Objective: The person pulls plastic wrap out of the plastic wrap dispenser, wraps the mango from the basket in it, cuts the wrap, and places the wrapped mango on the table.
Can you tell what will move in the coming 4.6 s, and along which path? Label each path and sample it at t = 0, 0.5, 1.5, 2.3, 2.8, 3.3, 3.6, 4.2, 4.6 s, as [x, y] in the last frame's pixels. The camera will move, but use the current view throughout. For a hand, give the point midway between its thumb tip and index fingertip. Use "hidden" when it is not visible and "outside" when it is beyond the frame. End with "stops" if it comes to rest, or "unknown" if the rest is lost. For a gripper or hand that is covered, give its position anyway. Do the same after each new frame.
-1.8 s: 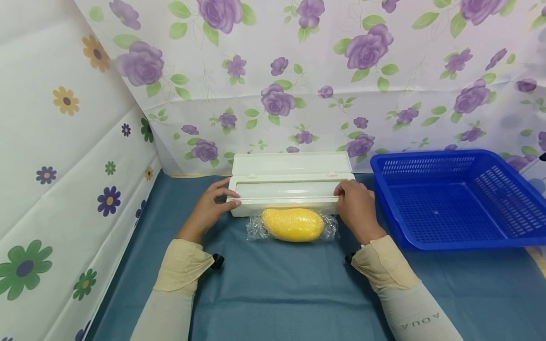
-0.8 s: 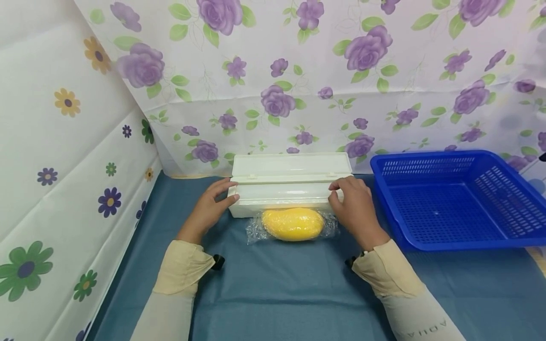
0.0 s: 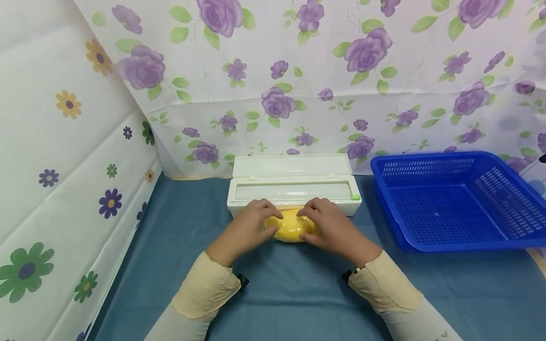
yellow mango in plastic wrap: [292, 225] [292, 225] [293, 224] [294, 224] [294, 224] [294, 228] [294, 233] [293, 248] [292, 245]
left hand: [277, 222] [281, 227] [281, 226] [282, 224] [283, 222] [284, 222] [283, 225] [283, 235] [283, 225]

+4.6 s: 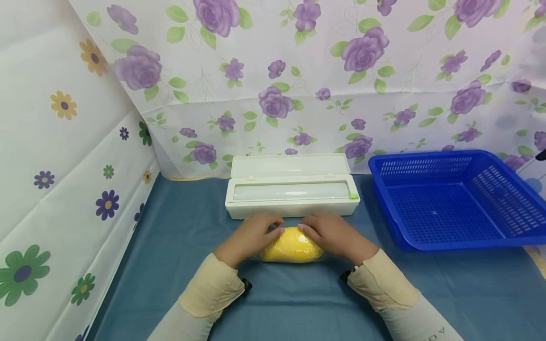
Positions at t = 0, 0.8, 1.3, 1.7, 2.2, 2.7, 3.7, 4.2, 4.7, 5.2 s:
yellow mango in plastic wrap: [291, 245] [292, 238] [293, 239] [294, 238] [296, 236] [298, 225] [310, 224] [310, 226] [304, 220] [301, 222]
left hand: [281, 225] [293, 239] [290, 236] [291, 237] [291, 234] [289, 224] [298, 225] [299, 225] [292, 220] [290, 218]
right hand: [295, 228] [290, 225] [289, 224] [288, 223] [287, 221] [296, 208] [319, 198] [318, 200] [309, 195] [300, 199]

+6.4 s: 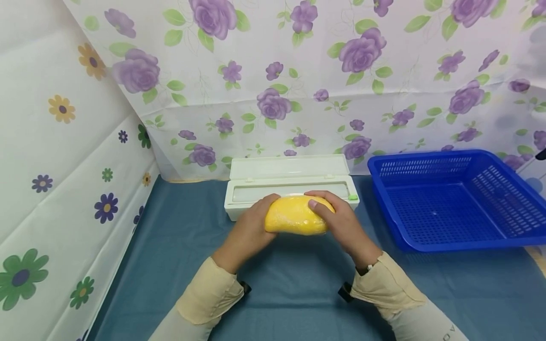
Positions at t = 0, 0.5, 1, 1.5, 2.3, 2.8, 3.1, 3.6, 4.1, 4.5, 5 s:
yellow mango in plastic wrap: [298, 215] [297, 214] [295, 215] [287, 218] [288, 221] [296, 213] [300, 211] [298, 211] [298, 225] [296, 232] [296, 237]
left hand: [276, 213] [282, 211] [276, 197] [266, 193] [270, 194] [272, 194] [288, 211] [284, 210] [285, 223] [284, 230] [283, 234]
right hand: [303, 198] [304, 196] [303, 198] [300, 197] [304, 200] [311, 192] [312, 189] [305, 199] [299, 218] [296, 226] [295, 230]

